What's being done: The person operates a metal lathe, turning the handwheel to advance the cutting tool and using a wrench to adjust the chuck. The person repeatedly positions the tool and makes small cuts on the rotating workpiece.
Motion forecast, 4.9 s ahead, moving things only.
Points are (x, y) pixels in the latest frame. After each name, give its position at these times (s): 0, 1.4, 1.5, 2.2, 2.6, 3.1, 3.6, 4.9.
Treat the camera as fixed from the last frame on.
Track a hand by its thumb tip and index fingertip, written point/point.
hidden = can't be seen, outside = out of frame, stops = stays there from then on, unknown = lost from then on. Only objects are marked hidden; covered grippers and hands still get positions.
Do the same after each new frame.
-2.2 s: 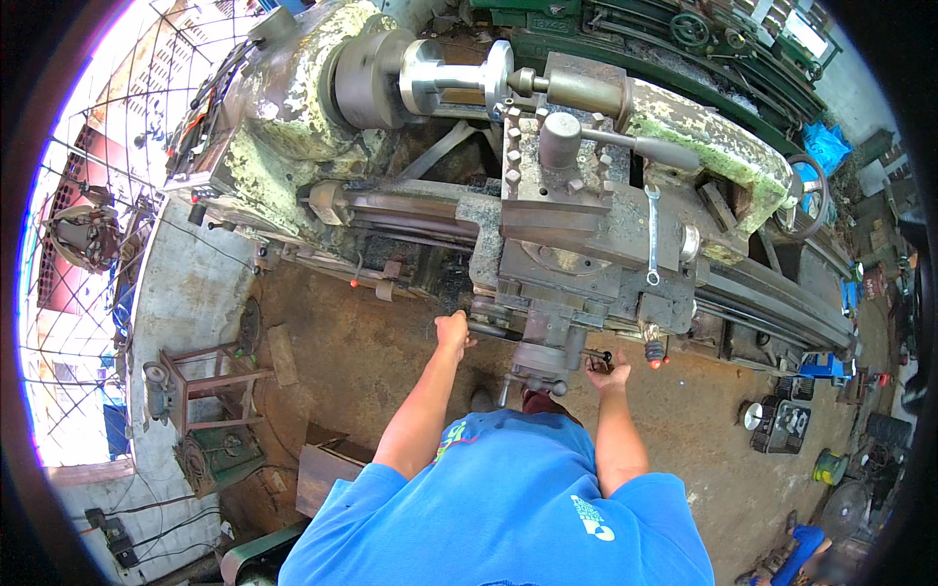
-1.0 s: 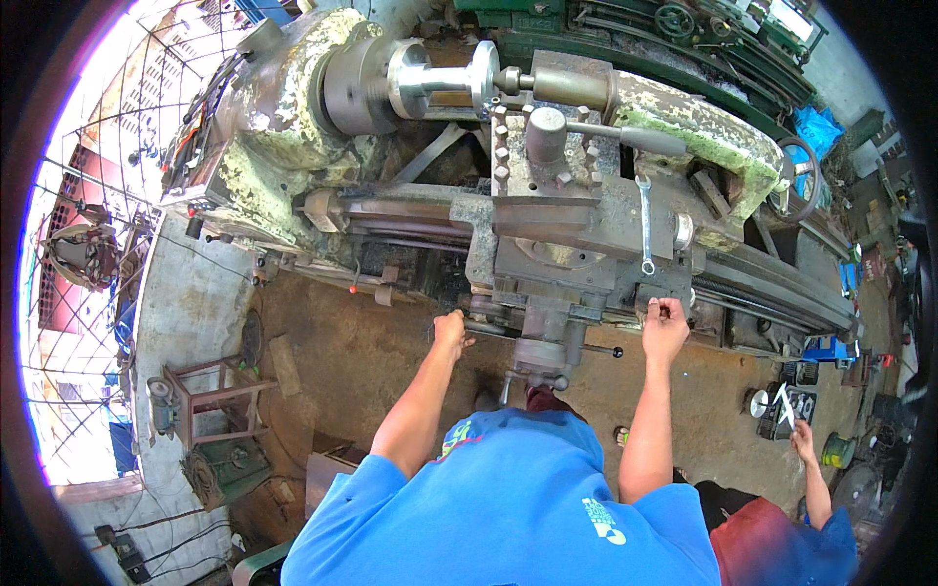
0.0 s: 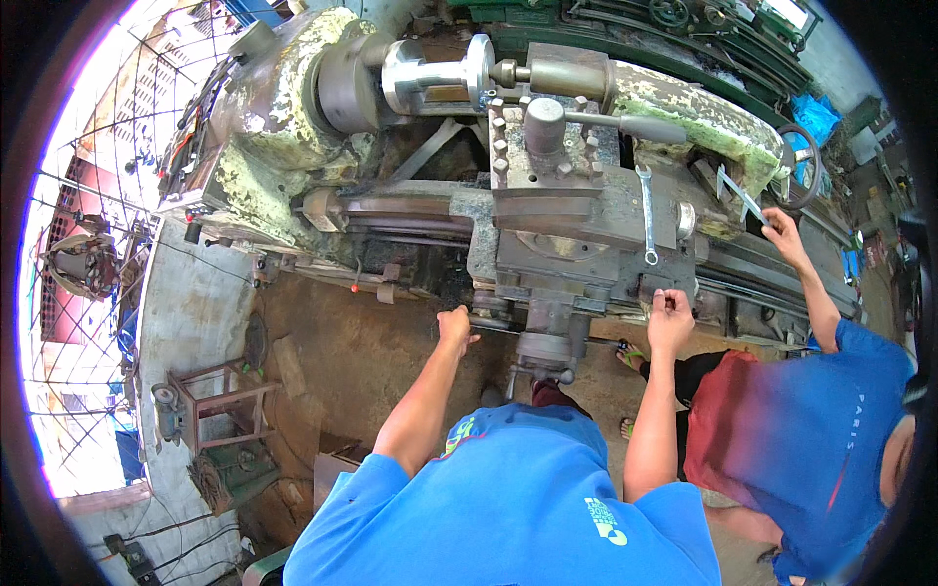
silver combination wrench: (648, 215) (648, 215) (648, 215) (648, 215) (648, 215) (648, 215) (648, 215) (530, 71)
left hand: (463, 308)/(467, 318) (463, 307)/(467, 315) (462, 308)/(467, 315) (505, 347)/(512, 343) (534, 348)/(535, 341) (471, 344)/(469, 339) (462, 339)/(462, 337) (468, 343)/(453, 329)
right hand: (661, 290)/(663, 297) (661, 291)/(664, 298) (661, 291)/(664, 298) (659, 295)/(662, 302) (655, 300)/(659, 306) (654, 305)/(658, 308) (658, 279)/(672, 280) (563, 57)/(560, 55)

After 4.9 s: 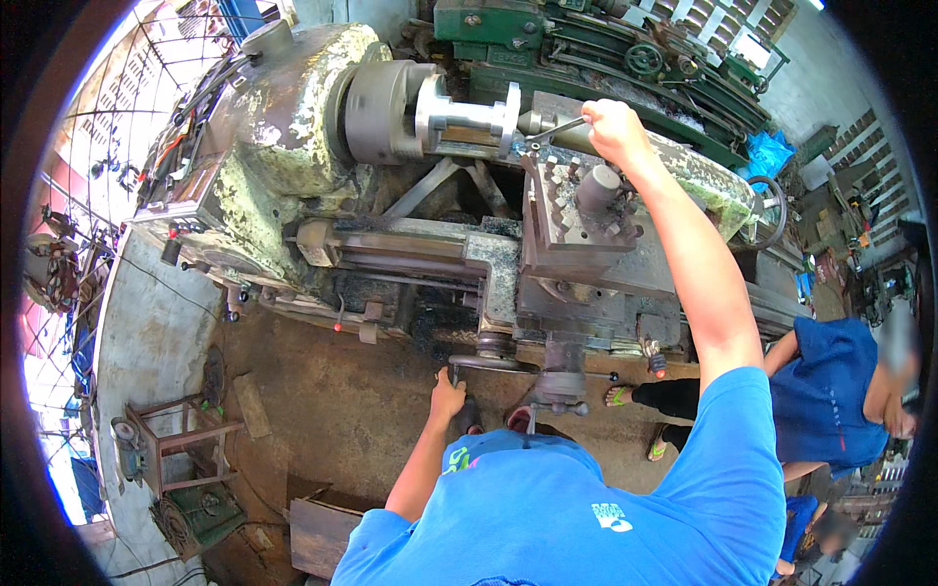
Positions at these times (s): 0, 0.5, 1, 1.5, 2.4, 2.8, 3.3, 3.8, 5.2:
silver combination wrench: (561, 127) (565, 137) (562, 138) (557, 133) (564, 134) (560, 133) (551, 140) (586, 144) (561, 129)
right hand: (594, 119)/(590, 116) (591, 128)/(587, 126) (588, 123)/(583, 122) (589, 127)/(583, 124) (591, 125)/(586, 123) (587, 123)/(585, 123) (571, 134)/(570, 136) (593, 132)/(592, 132) (591, 119)/(586, 117)

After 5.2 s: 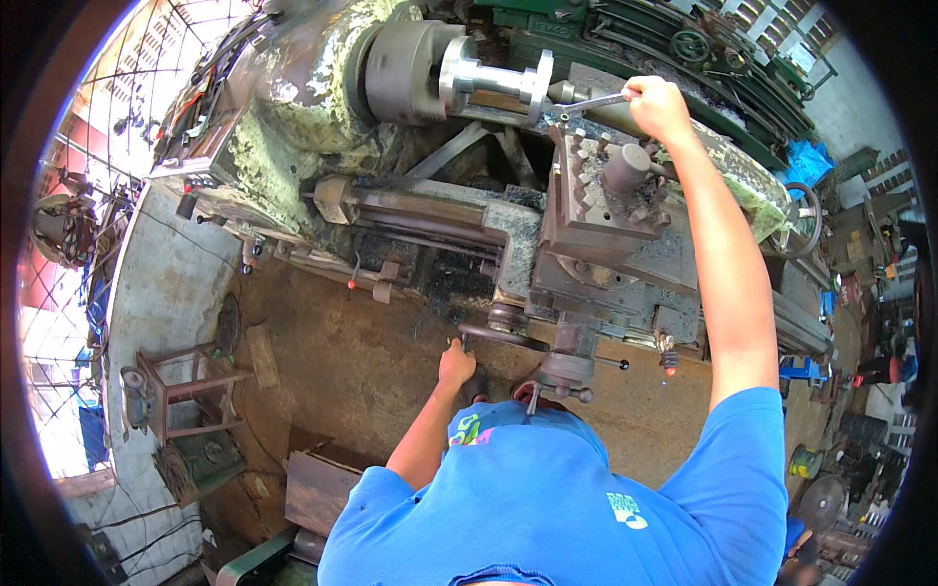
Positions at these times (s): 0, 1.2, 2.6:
silver combination wrench: (595, 103) (611, 120) (655, 246)
left hand: (469, 352)/(458, 346) (469, 352)/(459, 346) (468, 314)/(469, 319)
right hand: (627, 96)/(622, 93) (626, 105)/(624, 102) (643, 279)/(647, 281)

